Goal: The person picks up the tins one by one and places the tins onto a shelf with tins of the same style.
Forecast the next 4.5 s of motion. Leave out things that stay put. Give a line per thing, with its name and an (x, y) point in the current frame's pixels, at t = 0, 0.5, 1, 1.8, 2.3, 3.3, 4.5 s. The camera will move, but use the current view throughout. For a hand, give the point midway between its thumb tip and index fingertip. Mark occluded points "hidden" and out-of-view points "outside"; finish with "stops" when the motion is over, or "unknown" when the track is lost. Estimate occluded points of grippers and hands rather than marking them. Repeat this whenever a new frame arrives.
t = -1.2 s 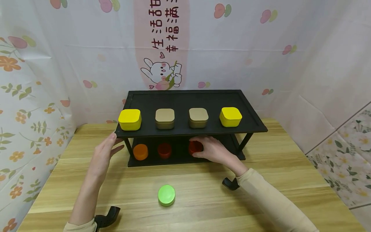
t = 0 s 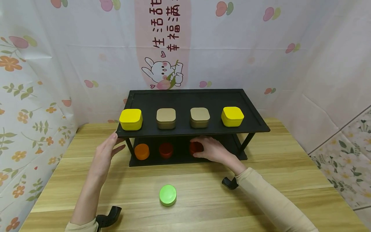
right hand: (194, 149) (194, 149) (194, 148) (199, 150) (197, 152) (185, 162) (166, 185)

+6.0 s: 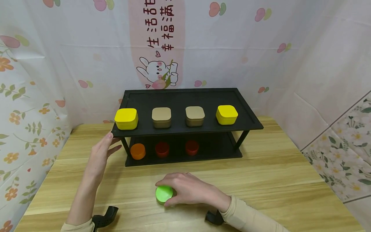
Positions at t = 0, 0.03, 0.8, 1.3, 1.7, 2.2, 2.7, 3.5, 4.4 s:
round green tin: (164, 194) (164, 194) (167, 192) (173, 189) (180, 184) (190, 178) (198, 173) (212, 164) (217, 153)
right hand: (161, 197) (161, 197) (163, 195) (170, 191) (178, 186) (188, 180) (196, 174) (211, 165) (216, 154)

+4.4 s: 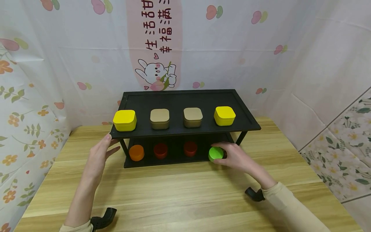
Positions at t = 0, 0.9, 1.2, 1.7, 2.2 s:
round green tin: (216, 154) (217, 148) stops
right hand: (215, 155) (216, 147) stops

